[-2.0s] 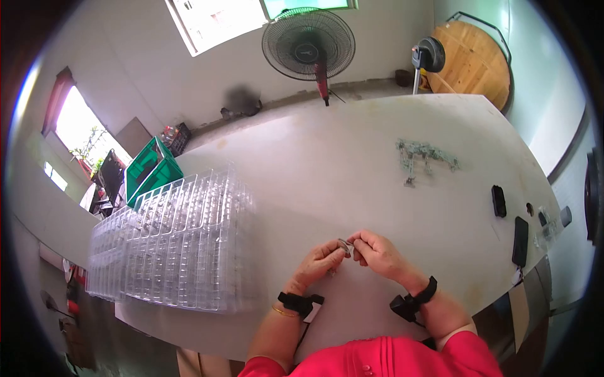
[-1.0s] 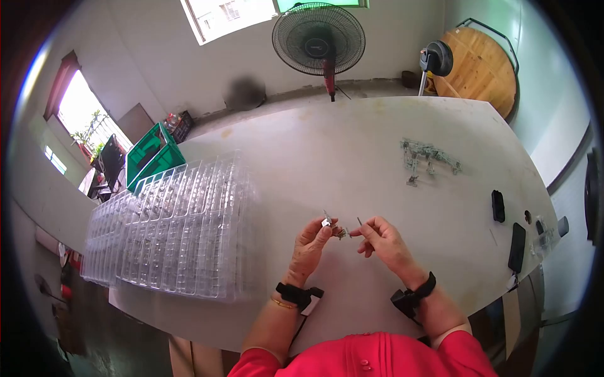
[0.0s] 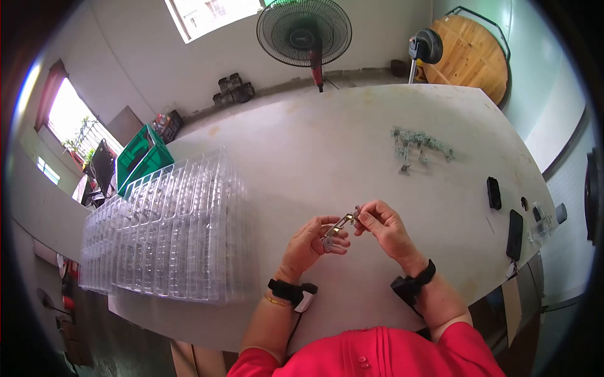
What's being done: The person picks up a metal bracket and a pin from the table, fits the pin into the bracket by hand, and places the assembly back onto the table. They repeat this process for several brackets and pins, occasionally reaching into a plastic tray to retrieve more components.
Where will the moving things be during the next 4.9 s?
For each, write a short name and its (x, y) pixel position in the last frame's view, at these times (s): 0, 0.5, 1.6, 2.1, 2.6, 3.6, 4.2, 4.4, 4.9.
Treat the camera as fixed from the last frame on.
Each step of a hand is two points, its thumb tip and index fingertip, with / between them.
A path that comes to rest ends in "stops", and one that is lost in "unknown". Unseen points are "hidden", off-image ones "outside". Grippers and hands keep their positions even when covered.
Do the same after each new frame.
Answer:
thin metal pin: (359, 210) (352, 214) (347, 220) (347, 222) (353, 214) (345, 220) (355, 211) (350, 217) (352, 218)
small metal bracket: (340, 225) (334, 225) (336, 226) (337, 230) (327, 223) (340, 229) (349, 233) (344, 230) (342, 228)
left hand: (318, 220)/(335, 216) (326, 224)/(334, 225) (330, 225)/(331, 225) (339, 229)/(338, 228) (321, 220)/(325, 222) (336, 231)/(335, 228) (343, 236)/(341, 231) (339, 232)/(338, 228) (338, 231)/(337, 225)
right hand: (365, 212)/(363, 215) (358, 218)/(359, 219) (354, 223)/(355, 219) (352, 226)/(352, 228) (358, 217)/(357, 221) (358, 220)/(350, 223) (359, 214)/(354, 216) (355, 219)/(351, 222) (357, 219)/(351, 222)

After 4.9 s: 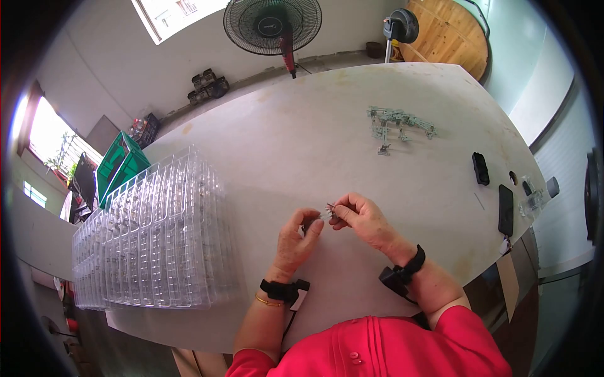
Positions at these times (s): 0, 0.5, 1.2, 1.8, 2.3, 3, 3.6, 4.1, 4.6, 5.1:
thin metal pin: (331, 205) (336, 195) (327, 217) (334, 211) (339, 200) (338, 201) (340, 200) (338, 200) (338, 201) (344, 187)
small metal bracket: (322, 217) (324, 211) (323, 215) (321, 215) (319, 224) (309, 212) (300, 250) (110, 251) (128, 254) hidden
left hand: (319, 221)/(317, 214) (313, 218)/(315, 214) (318, 220)/(315, 217) (310, 216)/(306, 211) (322, 228)/(314, 220) (307, 216)/(300, 217) (298, 264)/(287, 259) (116, 263)/(113, 263) (135, 262)/(134, 266) (144, 254)/(139, 257)
right hand: (336, 206)/(331, 210) (341, 198)/(338, 200) (332, 218)/(335, 219) (337, 212)/(340, 217) (344, 201)/(344, 208) (344, 201)/(344, 208) (345, 199)/(345, 205) (344, 199)/(344, 205) (344, 200)/(345, 206) (340, 204)/(342, 210)

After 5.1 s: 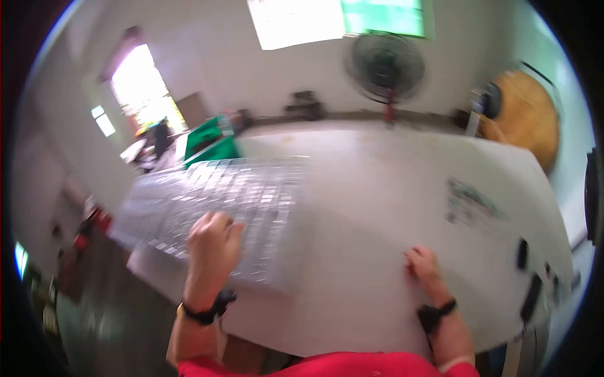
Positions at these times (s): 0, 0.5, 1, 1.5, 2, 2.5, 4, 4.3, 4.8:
thin metal pin: (415, 238) (424, 227) hidden hidden hidden hidden (481, 199) (475, 202) hidden
bunch of metal brackets: (469, 200) (469, 200) (469, 200) (467, 199) (460, 205) (463, 206) (463, 206) (463, 206) (456, 216)
left hand: (239, 224)/(231, 225) (402, 283)/(399, 287) (395, 279)/(395, 283) stops
right hand: (407, 251)/(406, 257) (426, 231)/(425, 236) (455, 188)/(455, 190) (453, 200)/(452, 201) (478, 195)/(479, 198) (496, 201)/(497, 202) (484, 200)/(485, 202) (482, 202)/(482, 203) (461, 201)/(461, 204)

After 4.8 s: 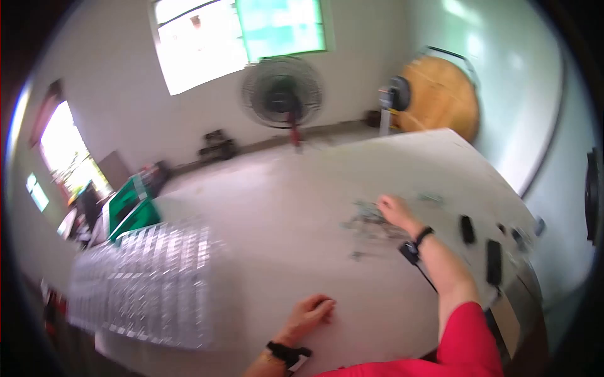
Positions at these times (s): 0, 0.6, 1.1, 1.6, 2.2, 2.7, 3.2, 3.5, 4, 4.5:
thin metal pin: hidden hidden (363, 237) (379, 240) (321, 257) (320, 268) (322, 270) (315, 268) (313, 278) (315, 281)
small metal bracket: (355, 221) (355, 221) (355, 221) (319, 249) (307, 292) (320, 283) (319, 293) (320, 295) (306, 286) (305, 284)
bunch of metal brackets: (375, 222) (338, 258) (350, 244) stops
left hand: (331, 302)/(334, 304) (329, 302)/(334, 305) (324, 291)/(328, 293) (314, 254)/(312, 248) (303, 289)/(308, 291) (317, 294)/(314, 295) (304, 288)/(311, 286) (309, 290)/(323, 290) (300, 286)/(310, 292) (301, 287)/(306, 291)
right hand: (379, 204)/(381, 205) (344, 242)/(347, 241) (365, 238)/(365, 242) (372, 250)/(372, 255) (325, 261)/(324, 263) (324, 272)/(321, 273) (327, 273)/(327, 273) (320, 273)/(321, 272) (319, 280)/(322, 278) (321, 285)/(322, 280)

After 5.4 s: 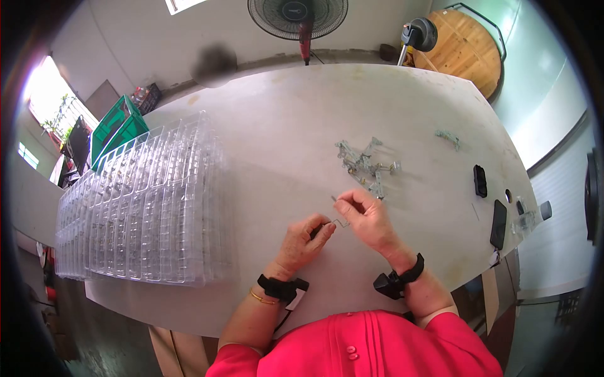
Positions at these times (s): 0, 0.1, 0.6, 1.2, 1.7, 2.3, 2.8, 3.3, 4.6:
thin metal pin: (334, 199) (342, 189) (332, 204) (334, 207) (332, 210) (347, 198) (335, 207) (358, 188) (334, 205)
small metal bracket: (332, 223) (329, 215) (315, 208) (321, 212) (329, 218) (343, 223) (322, 212) (330, 205) (322, 211)
left hand: (330, 226)/(328, 226) (327, 221)/(328, 224) (308, 208)/(317, 214) (317, 215)/(321, 219) (324, 223)/(326, 225) (335, 233)/(338, 227) (315, 216)/(317, 205) (307, 210)/(314, 196) (318, 215)/(318, 210)
right hand: (339, 205)/(338, 205) (346, 197)/(345, 198) (340, 209)/(341, 210) (343, 207)/(340, 208) (345, 207)/(337, 213) (350, 201)/(348, 206) (336, 213)/(333, 216) (358, 194)/(357, 197) (343, 209)/(341, 206)

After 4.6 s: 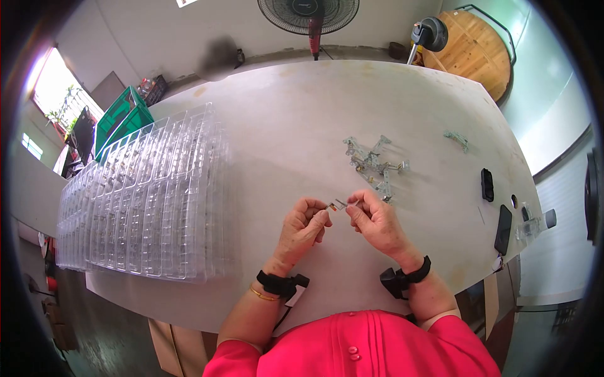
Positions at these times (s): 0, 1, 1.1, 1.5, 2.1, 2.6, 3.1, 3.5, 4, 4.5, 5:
thin metal pin: (341, 203) (342, 201) (342, 201) (342, 202) (342, 204) (337, 215) (344, 205) (352, 194) (342, 201) stops
small metal bracket: (328, 208) (321, 206) (321, 206) (323, 206) (341, 218) (333, 225) (336, 216) (342, 209) (333, 201) (329, 200) (327, 208)
left hand: (325, 213)/(325, 208) (313, 204)/(317, 204) (314, 205)/(318, 204) (315, 207)/(317, 205) (333, 222)/(332, 215) (341, 231)/(339, 218) (336, 224)/(331, 211) (336, 224)/(337, 217) (333, 219)/(326, 207) (328, 214)/(322, 207) (323, 217)/(310, 214)
right hand: (351, 207)/(348, 204) (349, 207)/(348, 208) (350, 207)/(351, 208) (350, 207)/(350, 208) (352, 206)/(343, 209) (343, 217)/(340, 211) (352, 204)/(347, 205) (359, 196)/(356, 195) (351, 207)/(351, 204) (352, 210)/(353, 210) (350, 204)/(350, 210)

